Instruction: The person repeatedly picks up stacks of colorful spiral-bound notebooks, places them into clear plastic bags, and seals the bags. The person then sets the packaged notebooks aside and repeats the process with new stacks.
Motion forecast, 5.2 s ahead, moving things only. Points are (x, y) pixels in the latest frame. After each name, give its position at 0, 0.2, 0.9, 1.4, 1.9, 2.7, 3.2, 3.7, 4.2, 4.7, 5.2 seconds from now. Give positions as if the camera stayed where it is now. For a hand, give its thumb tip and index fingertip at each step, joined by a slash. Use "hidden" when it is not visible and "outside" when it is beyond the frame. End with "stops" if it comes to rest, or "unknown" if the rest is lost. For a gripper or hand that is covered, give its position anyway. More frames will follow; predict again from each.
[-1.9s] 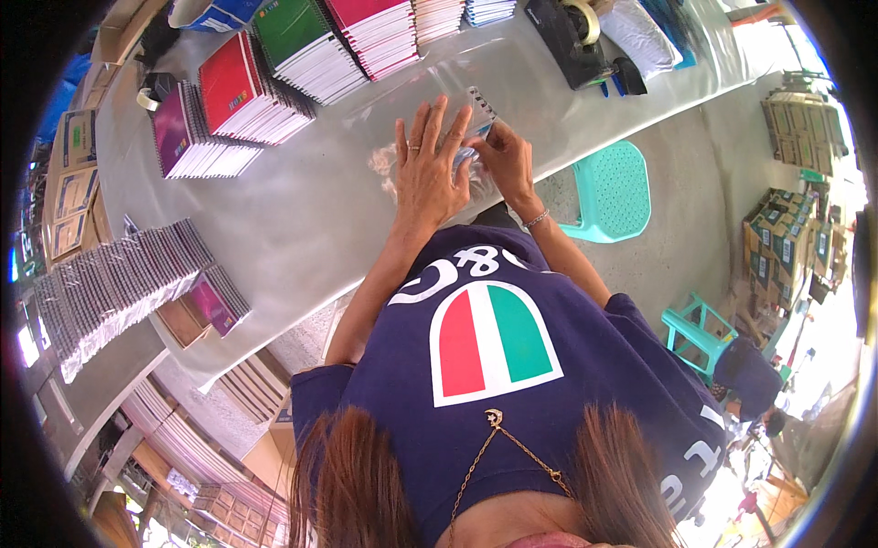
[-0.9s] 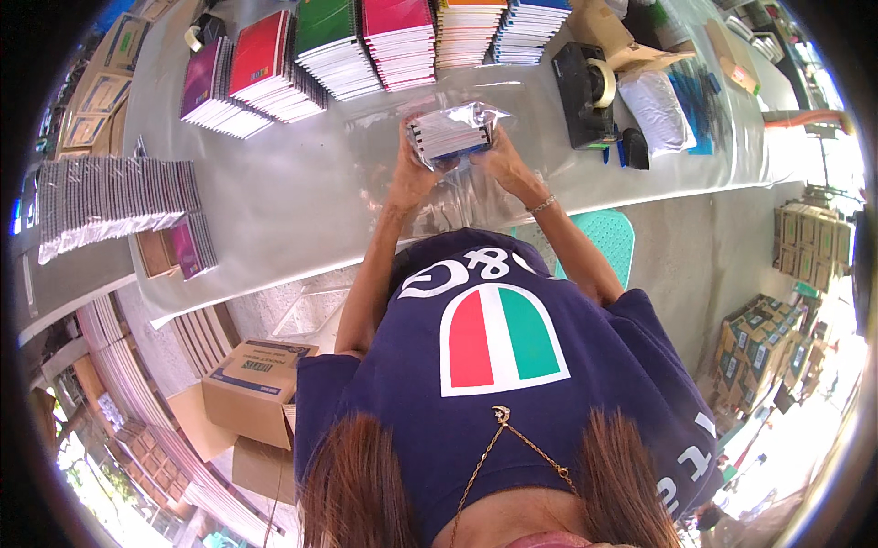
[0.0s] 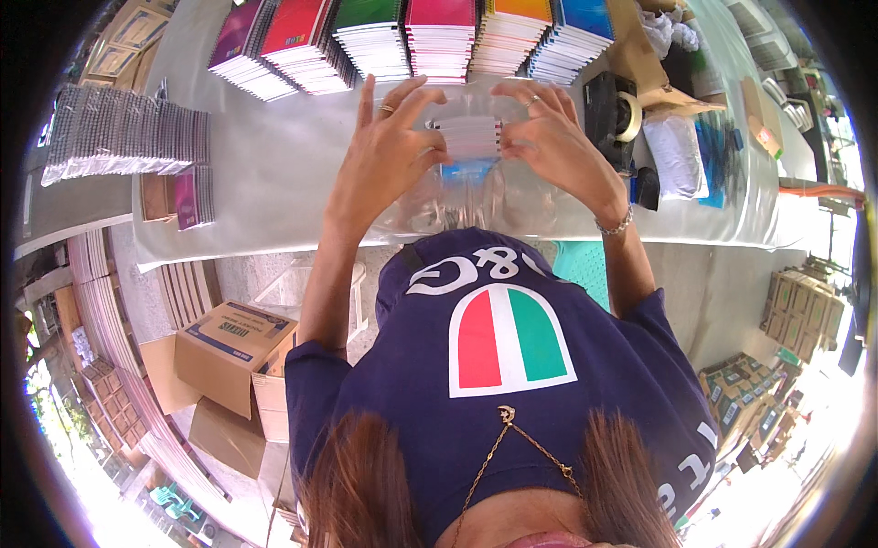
left hand: (445, 155)/(442, 140) (454, 116)/(450, 90) (446, 178)/(416, 138) (455, 166)/(461, 144) (463, 145)/(461, 133) (458, 126)/(460, 121) (457, 143)/(456, 135) (461, 144)/(454, 142) (459, 167)/(477, 144) (468, 164)/(483, 146) (466, 164)/(481, 153)
right hand: (513, 149)/(512, 136) (515, 103)/(520, 83) (509, 174)/(517, 134) (487, 183)/(484, 144) (475, 147)/(484, 134) (470, 134)/(470, 121) (475, 146)/(468, 132) (471, 160)/(469, 141) (473, 172)/(465, 160) (639, 161)/(627, 163) (634, 173)/(626, 174)

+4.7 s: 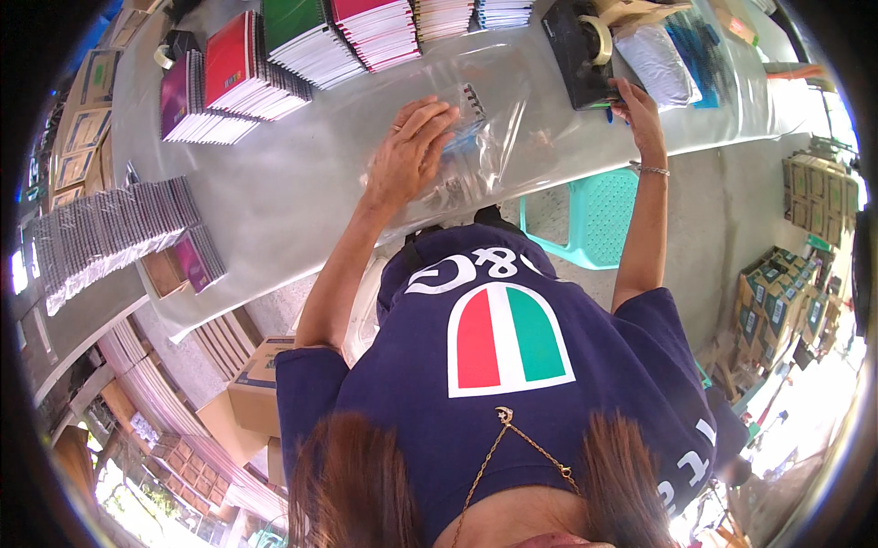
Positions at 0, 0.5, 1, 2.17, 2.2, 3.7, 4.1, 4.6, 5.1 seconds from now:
plastic-wrapped notebook bundle: (447, 118) (448, 122) (450, 118) (453, 120) (452, 120) (186, 283) (179, 273) stops
left hand: (449, 137)/(458, 114) (448, 137)/(459, 121) (449, 136)/(458, 131) (454, 153)/(461, 98) (454, 154)/(461, 98) (218, 301)/(194, 289) (225, 262)/(186, 289) (208, 264)/(189, 302) (350, 174)/(340, 161)
right hand: (621, 80)/(609, 84) (620, 93)/(613, 96) (608, 136)/(608, 138) (468, 118)/(483, 135) (468, 118)/(482, 136) (516, 130)/(520, 121) (523, 125)/(527, 118) (518, 130)/(521, 119) (519, 148)/(533, 132)

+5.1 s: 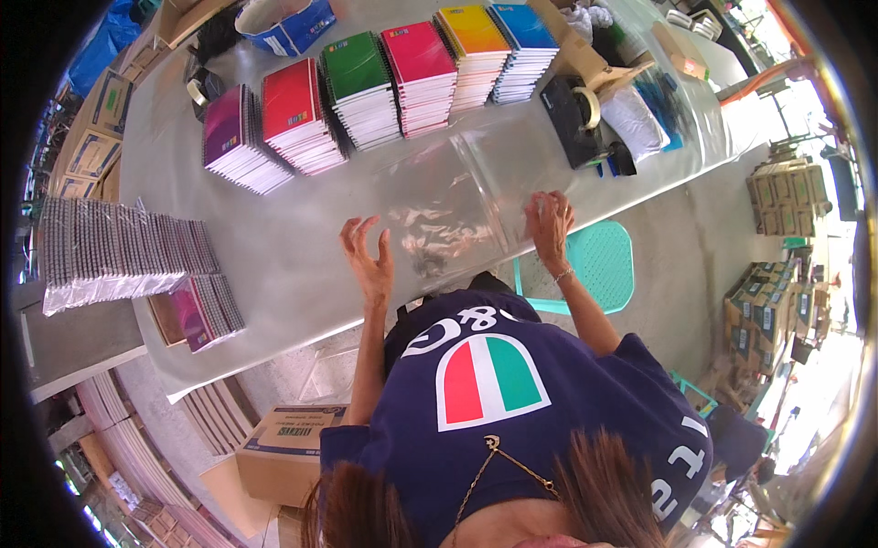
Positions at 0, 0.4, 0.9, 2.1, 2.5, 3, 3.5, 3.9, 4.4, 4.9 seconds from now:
blue spiral notebooks: (523, 27) (523, 27) (518, 21) (407, 111) (425, 121) (444, 115) (383, 124) (384, 157) (414, 183) (353, 182)
yellow spiral notebook: (472, 30) (472, 30) (472, 30) (472, 30) (473, 16) (436, 154) (437, 196) (408, 207) (408, 253) (373, 226)
pink spiral notebook: (417, 52) (417, 52) (417, 52) (417, 52) (417, 52) (412, 55) (397, 165) (369, 181) (401, 178) (342, 187)
green spiral notebook: (355, 66) (355, 66) (355, 66) (355, 66) (355, 66) (355, 66) (355, 66) (352, 70) (370, 206) (326, 216)
left hand: (385, 232)/(377, 218) (398, 218)/(392, 205) (371, 207)/(362, 201) (408, 115)/(407, 111) (385, 119)/(413, 112) (429, 149)/(437, 139) (389, 160)/(397, 151) (327, 190)/(358, 169) (346, 216)/(367, 197) (325, 219)/(328, 207)
right hand: (528, 209)/(538, 194) (542, 117)/(546, 103) (513, 53)/(508, 31) (477, 57)/(467, 25) (508, 32)/(496, 20) (425, 74)/(406, 55) (428, 154)/(403, 151) (374, 82)/(358, 69) (318, 122)/(297, 125) (304, 132)/(276, 118)

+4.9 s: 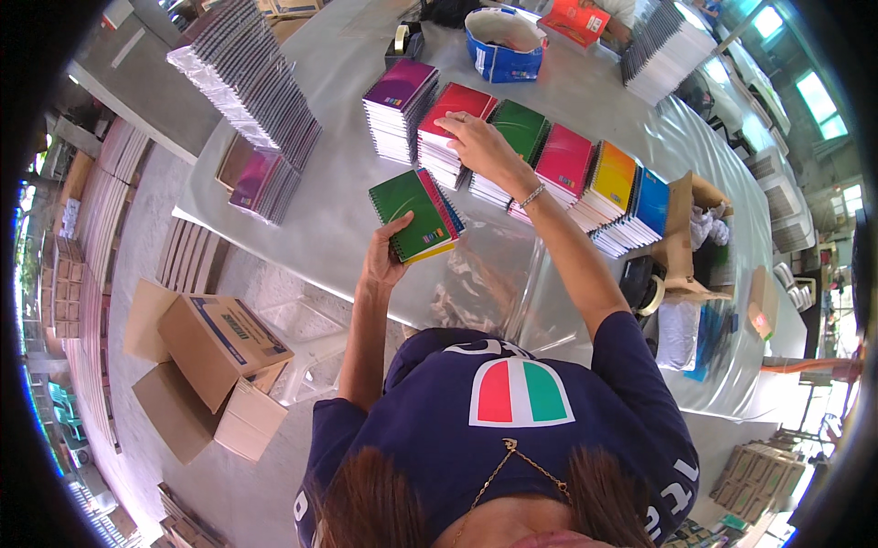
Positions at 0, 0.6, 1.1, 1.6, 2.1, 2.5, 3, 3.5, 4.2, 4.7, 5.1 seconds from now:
blue spiral notebooks: (449, 210) (444, 213) (451, 210) (478, 217) (505, 224) (526, 230) (521, 257) (470, 230) (464, 237) (497, 275) (511, 293)
yellow spiral notebook: (434, 251) (429, 256) (434, 250) (445, 265) (497, 260) (495, 268) hidden hidden hidden hidden hidden
green spiral notebook: (410, 214) (404, 219) (407, 213) (413, 236) hidden hidden hidden hidden hidden hidden hidden
red spiral notebooks: (457, 112) (453, 113) (435, 109) (448, 202) (484, 208) (480, 219) (458, 205) (452, 221) (452, 242) (484, 279) (495, 296)
yellow spiral notebook: (613, 175) (613, 175) (613, 175) (613, 175) (613, 175) (616, 178) (501, 220) (415, 237) (410, 249) (439, 278) (464, 279)
purple spiral notebooks: (399, 85) (399, 85) (399, 85) (399, 85) (399, 85) (399, 85) (399, 85) (404, 86) (411, 144) (476, 181) (450, 293)
left hand: (407, 215)/(416, 209) (400, 217)/(407, 211) (397, 207)/(413, 201) (407, 213)/(430, 199) (469, 212)/(485, 199) (459, 222)/(475, 210) (406, 199)/(477, 208) (409, 234)/(426, 227) (359, 229)/(405, 217) (376, 222)/(445, 225) (387, 226)/(444, 220)
right hand: (447, 144)/(439, 116) (462, 110)/(483, 90) (452, 93)/(464, 48) (489, 166)/(502, 122) (509, 202)/(534, 156) (615, 210)/(616, 184) (539, 188)/(525, 175) (408, 82)/(434, 56) (422, 130)/(432, 80) (500, 161)/(515, 100) (450, 249)/(408, 258)

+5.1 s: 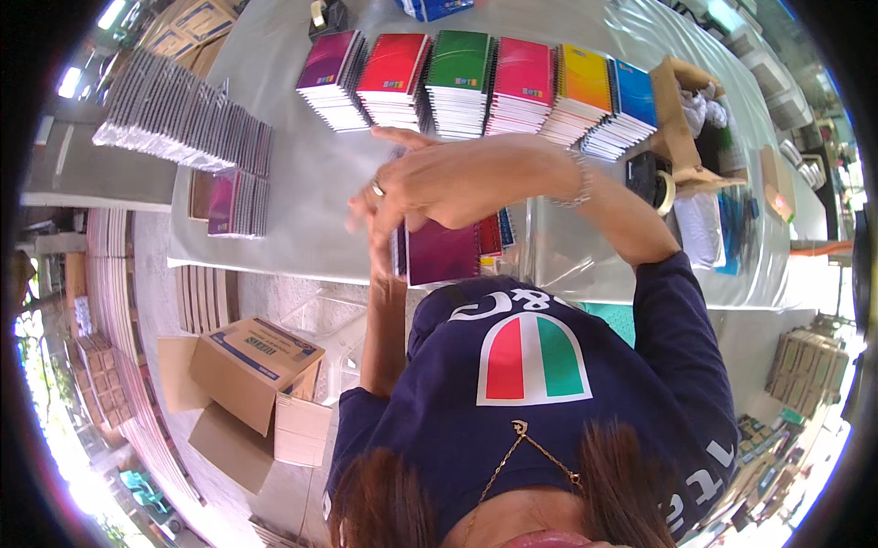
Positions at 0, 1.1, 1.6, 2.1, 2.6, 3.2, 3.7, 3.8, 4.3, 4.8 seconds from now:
blue spiral notebooks: (508, 227) (531, 243) (519, 260) (515, 259) (518, 250) (524, 226) stops
red spiral notebooks: (491, 236) (517, 214) hidden hidden hidden hidden hidden hidden hidden hidden
yellow spiral notebook: (454, 227) (521, 209) hidden hidden hidden hidden hidden hidden hidden hidden
purple spiral notebooks: (442, 247) (518, 199) hidden hidden hidden hidden hidden hidden hidden hidden
left hand: (356, 200)/(415, 173) (525, 263)/(504, 193) (522, 271)/(496, 212) (511, 267)/(491, 213) (502, 257)/(487, 207) (515, 225)/(499, 201) (511, 218)/(496, 202) (511, 216)/(495, 202) (462, 231)/(442, 207) (461, 229)/(449, 209)
right hand: (419, 202)/(376, 227) (523, 257)/(538, 201) (512, 267)/(526, 215) (513, 266)/(526, 215) (520, 260)/(534, 210) (531, 232)/(537, 219) (531, 225)/(540, 215) (532, 225)/(540, 215) (560, 253)/(577, 233) (583, 252)/(587, 251)

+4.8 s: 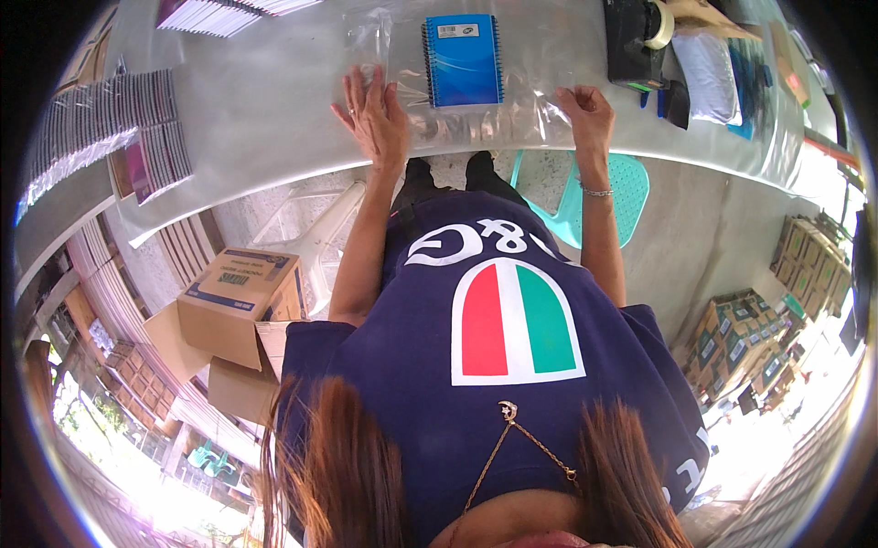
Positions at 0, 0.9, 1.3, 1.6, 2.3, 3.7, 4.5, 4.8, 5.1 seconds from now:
clear plastic wrapping sheet: (461, 75) (467, 74) (461, 71) (458, 67) (456, 75) (450, 48) outside outside outside
left hand: (394, 84)/(374, 66) (382, 102)/(380, 93) (390, 99)/(384, 96) (389, 85)/(378, 83) (406, 120)/(412, 129) (414, 45)/(404, 49) (439, 44)/(432, 51) (456, 49)/(448, 55) (462, 59)/(454, 56)
right hand: (559, 89)/(565, 88) (565, 84)/(566, 84) (553, 82)/(562, 90) (549, 78)/(555, 74) (543, 113)/(561, 71) (516, 51)/(516, 60) (491, 52)/(497, 59) (481, 53)/(485, 48) (475, 57)/(482, 55)

